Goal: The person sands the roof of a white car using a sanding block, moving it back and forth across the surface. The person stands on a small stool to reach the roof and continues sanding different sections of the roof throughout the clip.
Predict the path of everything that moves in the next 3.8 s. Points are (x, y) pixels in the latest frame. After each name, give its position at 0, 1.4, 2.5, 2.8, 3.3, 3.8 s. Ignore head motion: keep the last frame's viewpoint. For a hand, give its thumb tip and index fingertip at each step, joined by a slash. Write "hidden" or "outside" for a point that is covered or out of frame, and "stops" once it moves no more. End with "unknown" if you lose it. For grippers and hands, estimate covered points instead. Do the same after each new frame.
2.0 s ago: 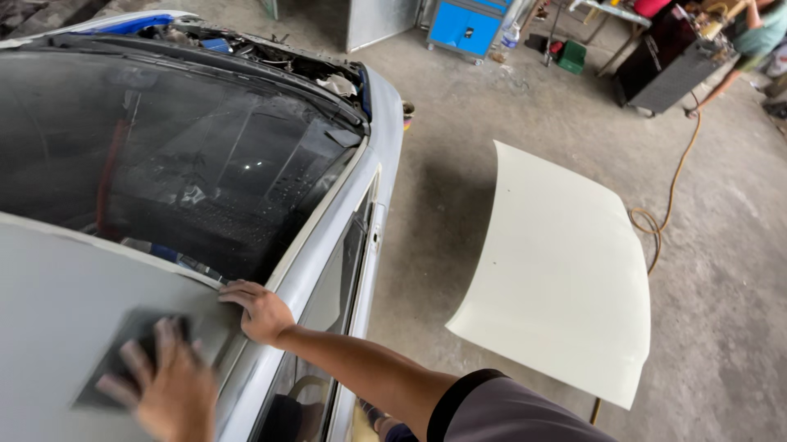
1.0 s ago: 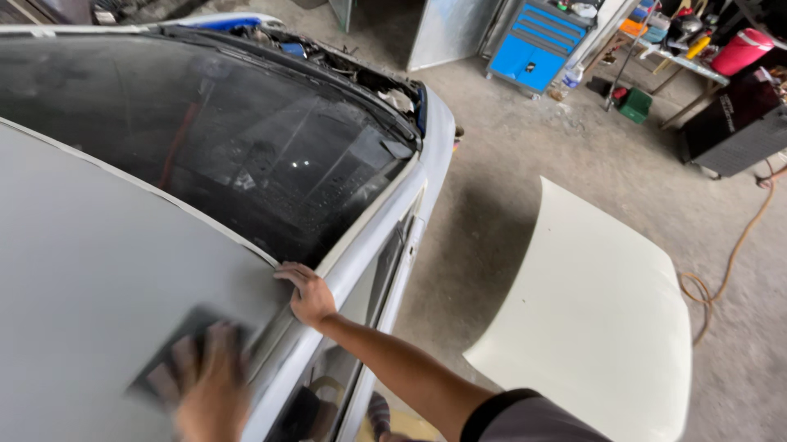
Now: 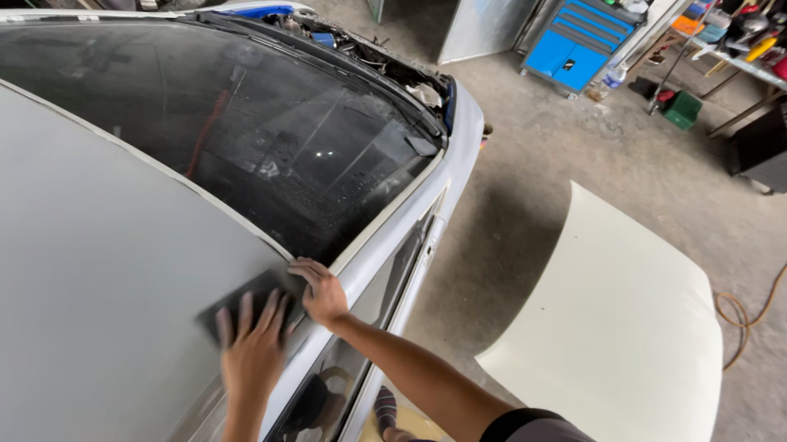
dark gray sandpaper sheet: (250, 313) (262, 306) (254, 324) (257, 330) (216, 356) (267, 305)
left hand: (290, 325)/(280, 295) (295, 323)/(291, 294) (297, 327)/(295, 297) (298, 329)/(297, 299) (262, 370)/(254, 335) (301, 330)/(297, 300)
right hand: (310, 281)/(291, 268) (322, 276)/(301, 261) (327, 276)/(307, 263) stops

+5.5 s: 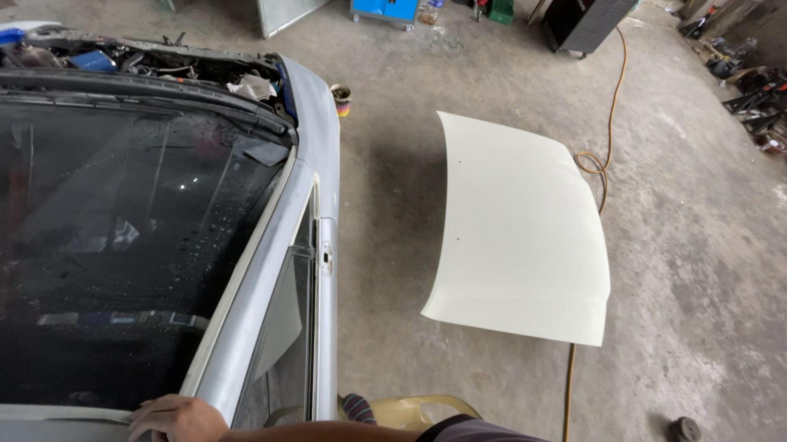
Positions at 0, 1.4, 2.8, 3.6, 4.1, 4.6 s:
right hand: (140, 428)/(125, 436) (182, 401)/(153, 413) (183, 409)/(154, 421) (188, 404)/(157, 415) (186, 408)/(161, 420) (187, 408)/(164, 421)

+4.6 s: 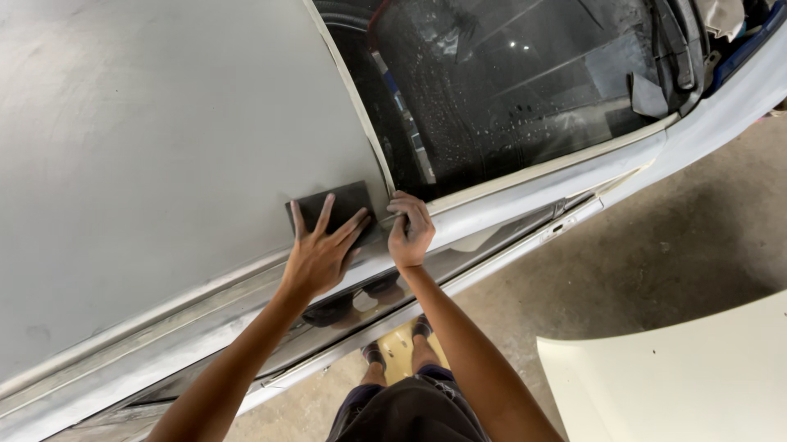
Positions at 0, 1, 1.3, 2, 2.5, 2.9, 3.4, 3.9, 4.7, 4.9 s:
dark gray sandpaper sheet: (331, 217) (325, 214) (331, 215) (207, 264) (291, 216) (322, 201) (299, 219) (273, 240) (230, 260) (249, 258)
left hand: (365, 245)/(374, 212) (360, 241)/(367, 211) (352, 251)/(360, 219) (250, 288)/(253, 252) (325, 247)/(328, 212) (355, 227)/(354, 192) (303, 260)/(292, 236) (122, 325)/(100, 305) (130, 334)/(111, 315) (127, 334)/(102, 317)
right hand: (407, 213)/(392, 205) (415, 213)/(399, 206) (414, 212)/(399, 205) (421, 203)/(405, 196) (418, 197)/(401, 191) (391, 211)/(369, 195) (349, 233)/(304, 218) (318, 263)/(279, 246) (275, 288)/(234, 272) (260, 290)/(220, 275)

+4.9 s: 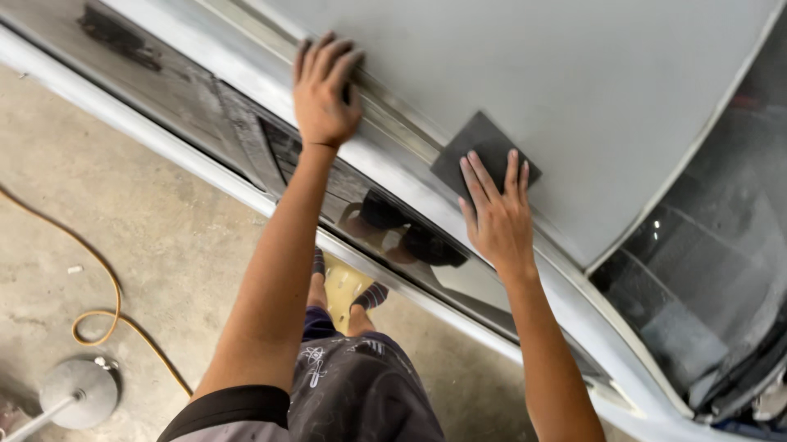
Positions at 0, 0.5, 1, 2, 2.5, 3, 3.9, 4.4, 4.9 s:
dark gray sandpaper sheet: (484, 166) (413, 82) (383, 53) (432, 96) (417, 100) (392, 80) (423, 94) (465, 136) (488, 169)
left hand: (345, 84)/(357, 54) (352, 68)/(361, 30) (310, 29)/outside (306, 41)/(318, 8) (294, 40)/(315, 10) (299, 35)/(317, 5) (313, 35)/(326, 7) (390, 81)/(410, 59) (373, 78)/(397, 65)
right hand: (451, 188)/(454, 147) (407, 136)/(402, 91) (373, 112)/(364, 65) (402, 135)/(399, 86) (396, 146)/(398, 102) (378, 128)/(377, 86) (409, 146)/(408, 105) (448, 182)/(459, 147) (464, 197)/(480, 165)

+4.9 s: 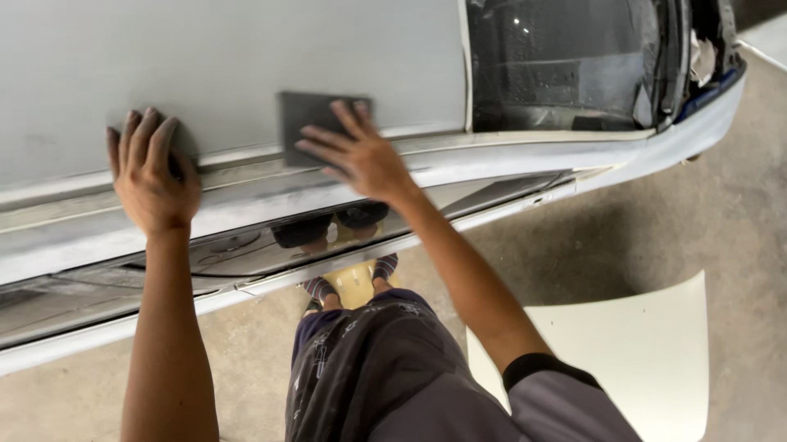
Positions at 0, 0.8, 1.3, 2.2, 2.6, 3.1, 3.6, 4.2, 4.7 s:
dark gray sandpaper sheet: (326, 129) (383, 115) (408, 99) (329, 121) (368, 80) (401, 43) (309, 82) (325, 78) (413, 9)
left hand: (168, 152)/(173, 126) (155, 156)/(168, 131) (155, 159)/(168, 131) (157, 152)/(166, 126) (157, 150)/(166, 123) (159, 149)/(163, 123) (189, 152)/(186, 113) (274, 130)/(279, 88) (277, 139)/(284, 97)
right hand: (333, 164)/(316, 133) (404, 141)/(379, 112) (404, 134)/(378, 103) (384, 118)/(356, 94) (393, 107)/(358, 87) (382, 90)/(363, 56) (340, 113)/(319, 70) (379, 87)/(341, 52) (385, 51)/(379, 0)

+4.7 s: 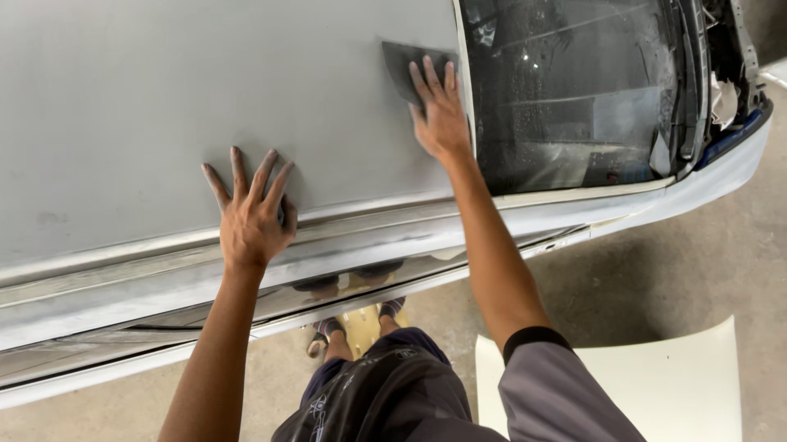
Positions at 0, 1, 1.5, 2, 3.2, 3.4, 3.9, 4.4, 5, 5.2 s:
dark gray sandpaper sheet: (419, 74) (428, 91) (352, 146) (414, 130) (404, 122) (367, 127) (399, 63) (272, 109) (403, 15) (399, 10)
right hand: (391, 111)/(385, 67) (396, 133)/(387, 95) (388, 167)/(376, 129) (398, 171)/(398, 129) (380, 168)/(382, 125) (375, 158)/(370, 113) (381, 92)/(374, 52) (318, 114)/(289, 77) (384, 49)/(379, 10) (375, 51)/(368, 5)

